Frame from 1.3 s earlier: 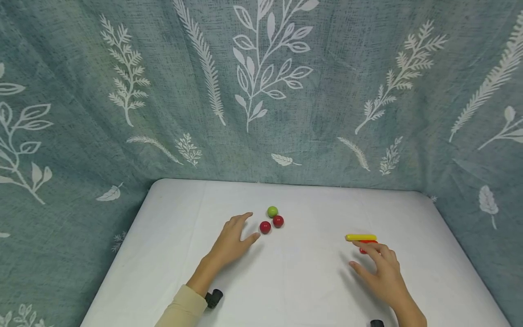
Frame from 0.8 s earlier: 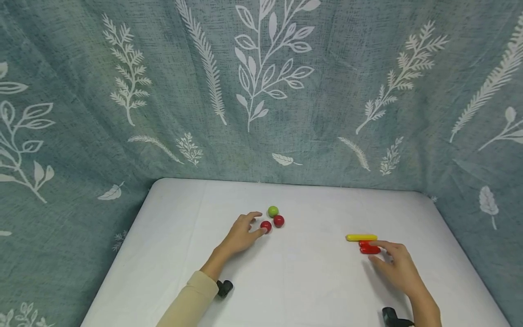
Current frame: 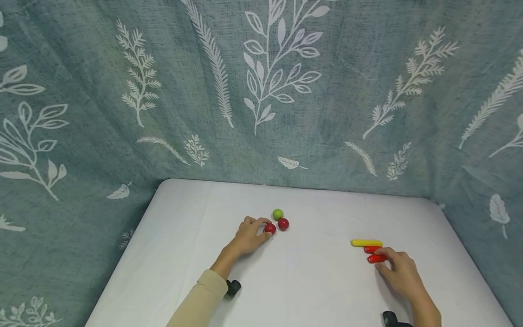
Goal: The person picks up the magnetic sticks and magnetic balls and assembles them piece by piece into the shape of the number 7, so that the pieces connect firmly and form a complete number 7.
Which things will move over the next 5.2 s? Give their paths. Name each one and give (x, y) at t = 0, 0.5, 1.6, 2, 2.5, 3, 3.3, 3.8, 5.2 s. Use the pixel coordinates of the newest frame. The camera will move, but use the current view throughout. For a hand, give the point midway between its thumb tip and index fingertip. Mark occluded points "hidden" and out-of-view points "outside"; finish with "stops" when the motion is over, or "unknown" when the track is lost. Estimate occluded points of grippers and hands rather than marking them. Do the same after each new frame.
red magnetic ball: (270, 229) (270, 229) (261, 230) (248, 231) (236, 232) stops
short red magnetic stick: (377, 259) (377, 260) (354, 253) (323, 245) (291, 237) (264, 237) (255, 235) (251, 235) (247, 235)
left hand: (277, 226) (277, 225) (269, 227) (255, 228) (244, 228) stops
right hand: (378, 256) (379, 256) (356, 251) (326, 243) (296, 236) (270, 235) (261, 234) (255, 233) (271, 226)

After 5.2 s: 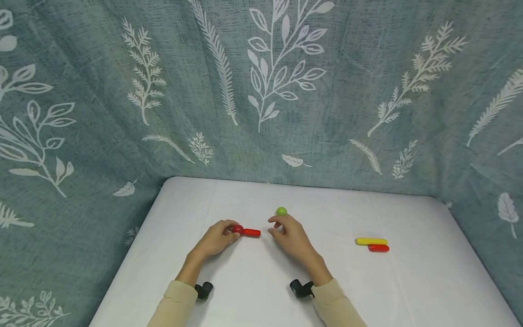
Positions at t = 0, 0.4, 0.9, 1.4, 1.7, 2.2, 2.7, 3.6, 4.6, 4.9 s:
red magnetic ball: (287, 221) (287, 221) (287, 221) (287, 221) (287, 221) (287, 221) (278, 227) (268, 235) stops
right hand: (275, 224) (291, 217) (296, 216) (293, 220) (293, 220) (293, 220) (284, 225) (274, 232) stops

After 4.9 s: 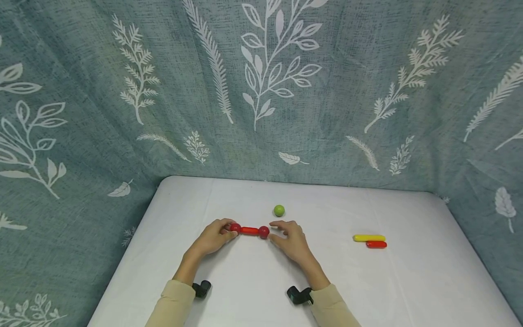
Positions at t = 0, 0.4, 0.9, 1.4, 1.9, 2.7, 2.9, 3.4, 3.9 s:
short red magnetic stick: (376, 244) (376, 244) (376, 244) (376, 244) (376, 244) (377, 248) (377, 248) (369, 247) (338, 246)
right hand: (275, 228) (290, 228) (318, 233) (348, 238) (374, 240) (379, 244) (379, 245) (369, 244) (339, 242)

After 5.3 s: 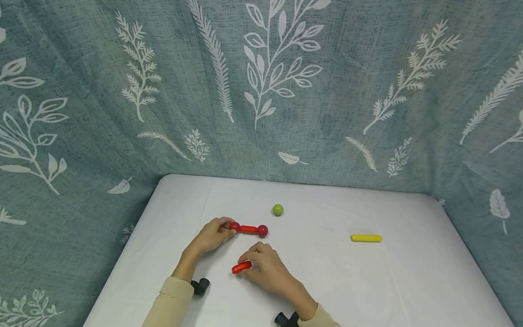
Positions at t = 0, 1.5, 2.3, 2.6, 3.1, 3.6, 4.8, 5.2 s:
short red magnetic stick: (242, 267) (232, 281) stops
right hand: (247, 265) (244, 272) (285, 251) (307, 245) (339, 237) (360, 234) (361, 234) (356, 230)

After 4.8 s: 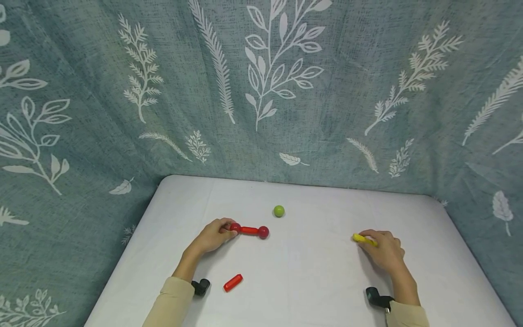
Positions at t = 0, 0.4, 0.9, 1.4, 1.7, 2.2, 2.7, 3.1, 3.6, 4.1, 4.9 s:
long yellow magnetic stick: (366, 241) (359, 238) (338, 240) (317, 239) (304, 239) (282, 242) (266, 248) (259, 250) (255, 251) stops
right hand: (362, 236) (358, 232) (338, 228) (319, 228) (307, 229) (289, 233) (274, 238) (267, 242) stops

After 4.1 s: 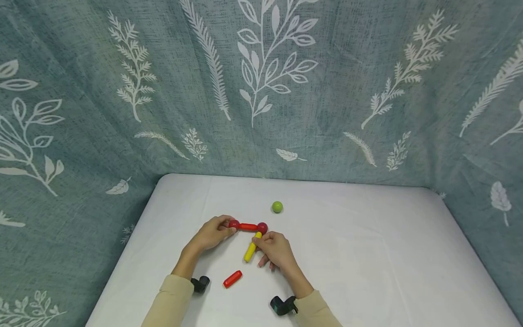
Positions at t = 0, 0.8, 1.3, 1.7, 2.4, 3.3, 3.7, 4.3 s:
short red magnetic stick: (233, 279) (233, 279) (233, 279) (233, 279) (233, 277) (241, 271) stops
left hand: (242, 222) (239, 220) (243, 258) (245, 274) (245, 274) (252, 268) stops

